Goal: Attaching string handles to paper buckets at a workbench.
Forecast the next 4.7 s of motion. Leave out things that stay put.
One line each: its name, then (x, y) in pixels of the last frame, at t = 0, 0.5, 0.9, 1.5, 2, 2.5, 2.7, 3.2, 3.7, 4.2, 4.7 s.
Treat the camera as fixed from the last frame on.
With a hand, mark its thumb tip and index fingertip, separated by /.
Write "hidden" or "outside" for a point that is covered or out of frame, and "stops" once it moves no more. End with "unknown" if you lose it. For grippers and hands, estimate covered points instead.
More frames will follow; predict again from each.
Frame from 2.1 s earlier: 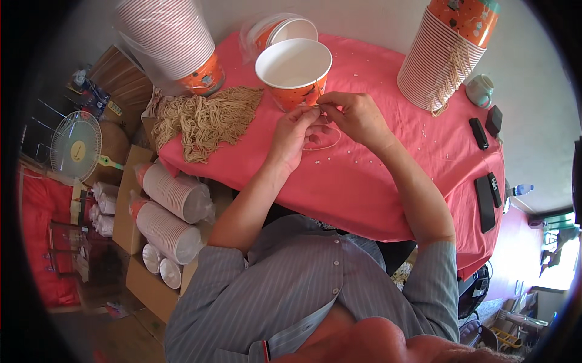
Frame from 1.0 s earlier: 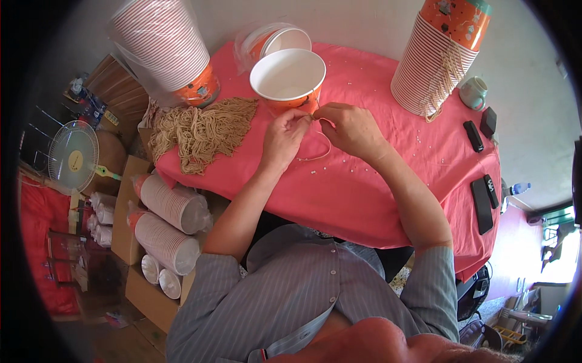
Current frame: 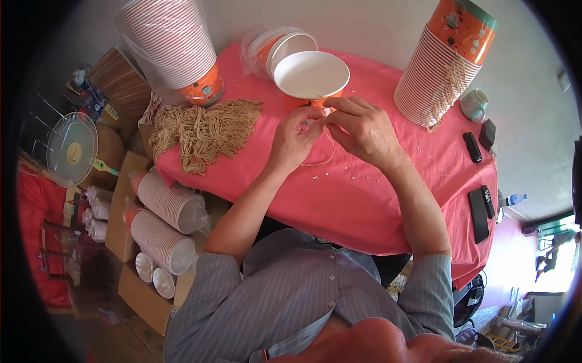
orange paper bucket with white interior: (311, 81) (311, 81) (311, 81) (311, 81) (311, 81) (311, 81) (311, 81) (311, 81) (322, 77) stops
beige handle string: (331, 141) (331, 139) (329, 139) (329, 140) (332, 139) (331, 140) (330, 139) (321, 142) (335, 109) (337, 104) (340, 106)
left hand: (322, 123)/(323, 115) (323, 125)/(322, 116) (324, 125)/(323, 118) (323, 126)/(322, 120) (325, 125)/(324, 120) (321, 128)/(322, 127) (320, 128)/(322, 128) (316, 114)/(324, 111) (324, 113)/(327, 99) (331, 112)/(339, 98) (326, 97)/(330, 91)
right hand: (334, 124)/(332, 117) (341, 131)/(335, 124) (340, 130)/(334, 122) (343, 123)/(332, 116) (333, 120)/(334, 115) (333, 117)/(333, 112) (336, 114)/(335, 110) (322, 134)/(327, 123) (341, 112)/(336, 111) stops

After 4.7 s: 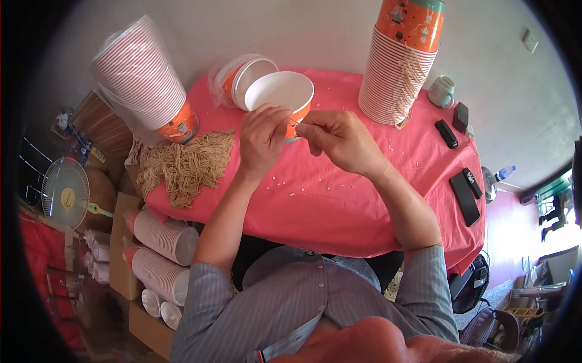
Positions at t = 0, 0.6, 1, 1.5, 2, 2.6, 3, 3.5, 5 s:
orange paper bucket with white interior: (281, 100) (281, 100) (283, 98) (281, 100) (304, 136) (314, 141) (314, 141) (314, 141) (335, 103)
beige handle string: (298, 125) (331, 98) (358, 95) (384, 99) (372, 115) (323, 114) (332, 92) (308, 113) (359, 81)
left hand: (287, 118)/(289, 112) (285, 117)/(287, 110) (291, 115)/(291, 107) (274, 121)/(271, 110) (331, 145)/(326, 131) (318, 95)/(317, 92) (254, 89)/(251, 85) (297, 111)/(296, 105) (292, 106)/(298, 90)
right hand: (301, 129)/(301, 136) (351, 98)/(334, 103) (432, 91)/(395, 99) (418, 81)/(403, 49) (443, 65)/(365, 45) (350, 93)/(322, 79) (365, 81)/(362, 86) (299, 125)/(300, 91) (349, 77)/(352, 74)

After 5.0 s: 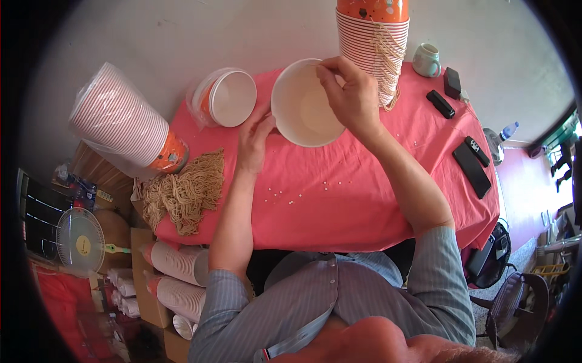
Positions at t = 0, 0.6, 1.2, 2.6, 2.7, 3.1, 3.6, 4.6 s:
orange paper bucket with white interior: (309, 103) (294, 138) (295, 135) (294, 99) (302, 102) (316, 105) stops
beige handle string: (331, 73) (322, 90) (325, 86) (288, 109) (294, 103) (295, 122) (297, 124) (294, 110)
left hand: (270, 114)/(273, 96) (301, 144)/(282, 104) (304, 142)/(293, 116) (274, 126)/(267, 111) (280, 127)/(272, 111) (293, 127)/(285, 114) (291, 128)/(284, 115) (290, 128)/(280, 109)
right hand: (319, 72)/(321, 67) (325, 87)/(322, 90) (330, 83)/(326, 87) (286, 114)/(288, 110) (292, 105)/(295, 105) (289, 111)/(290, 114) (293, 112)/(295, 115) (296, 113)/(297, 110)

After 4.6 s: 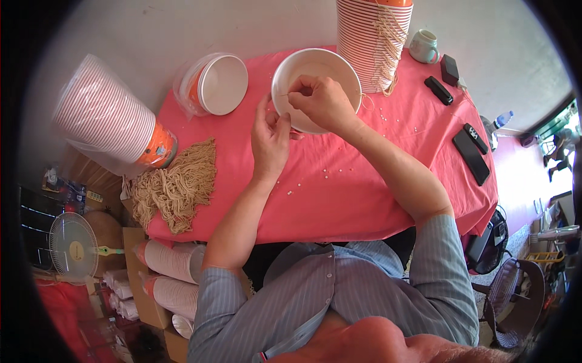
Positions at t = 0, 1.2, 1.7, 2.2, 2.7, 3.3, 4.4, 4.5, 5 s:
orange paper bucket with white interior: (316, 89) (316, 90) (311, 90) (302, 142) stops
beige handle string: (291, 94) (349, 96) (293, 103) (274, 128) (271, 129) (276, 118) (280, 100) (282, 89) (269, 119)
left hand: (287, 114)/(275, 94) (279, 110)/(282, 97) (266, 104)/(268, 104) (263, 101)/(266, 94) (267, 134)/(269, 129) (272, 124)/(275, 128) (264, 111)/(268, 114) (262, 110)/(266, 113) (265, 117)/(273, 119)
right hand: (293, 97)/(294, 95) (289, 101)/(289, 100) (289, 101)/(289, 100) (270, 117)/(267, 113) (262, 121)/(267, 129) (283, 109)/(270, 96) (289, 95)/(289, 93) (297, 81)/(298, 80) (278, 121)/(277, 120)

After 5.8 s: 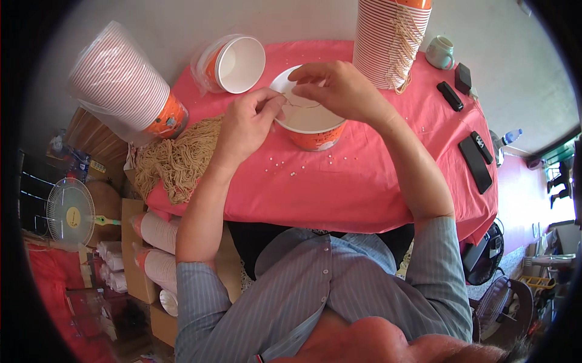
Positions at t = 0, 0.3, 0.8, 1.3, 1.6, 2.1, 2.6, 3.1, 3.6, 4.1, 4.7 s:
beige handle string: (298, 103) (290, 103) (291, 96) (292, 100) (297, 106) (298, 98) (302, 105) (299, 102) (284, 89) (290, 90) (297, 100)
left hand: (281, 100)/(283, 102) (283, 101)/(286, 105) (281, 98)/(287, 109) (288, 104)/(287, 117) (290, 108)/(291, 116) (293, 107)/(293, 110) (295, 111)/(294, 115) (284, 97)/(288, 109) (267, 77)/(275, 88) (281, 95)/(285, 105) (290, 101)/(290, 101)
right hand: (299, 90)/(295, 81) (298, 102)/(292, 96) (301, 89)/(297, 84) (297, 92)/(293, 87) (300, 95)/(299, 97) (304, 96)/(297, 97) (297, 94)/(297, 100) (294, 87)/(292, 94) (296, 85)/(294, 89) (298, 82)/(295, 84) (298, 90)/(296, 95)

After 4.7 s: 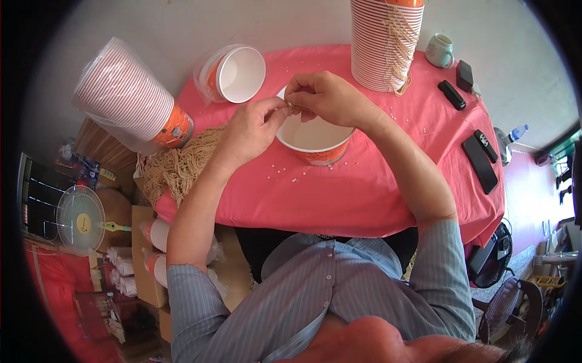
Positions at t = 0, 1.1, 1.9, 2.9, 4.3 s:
beige handle string: (294, 108) (293, 108) (292, 109) (290, 109) (303, 93)
left hand: (287, 110)/(288, 109) (288, 112)/(284, 113) (277, 107)/(288, 108) (285, 112)/(279, 110) (291, 101)/(295, 96)
right hand: (293, 98)/(292, 103) (300, 104)/(295, 102) (299, 110)/(296, 104) (301, 105)/(299, 97) (310, 84)/(304, 78)

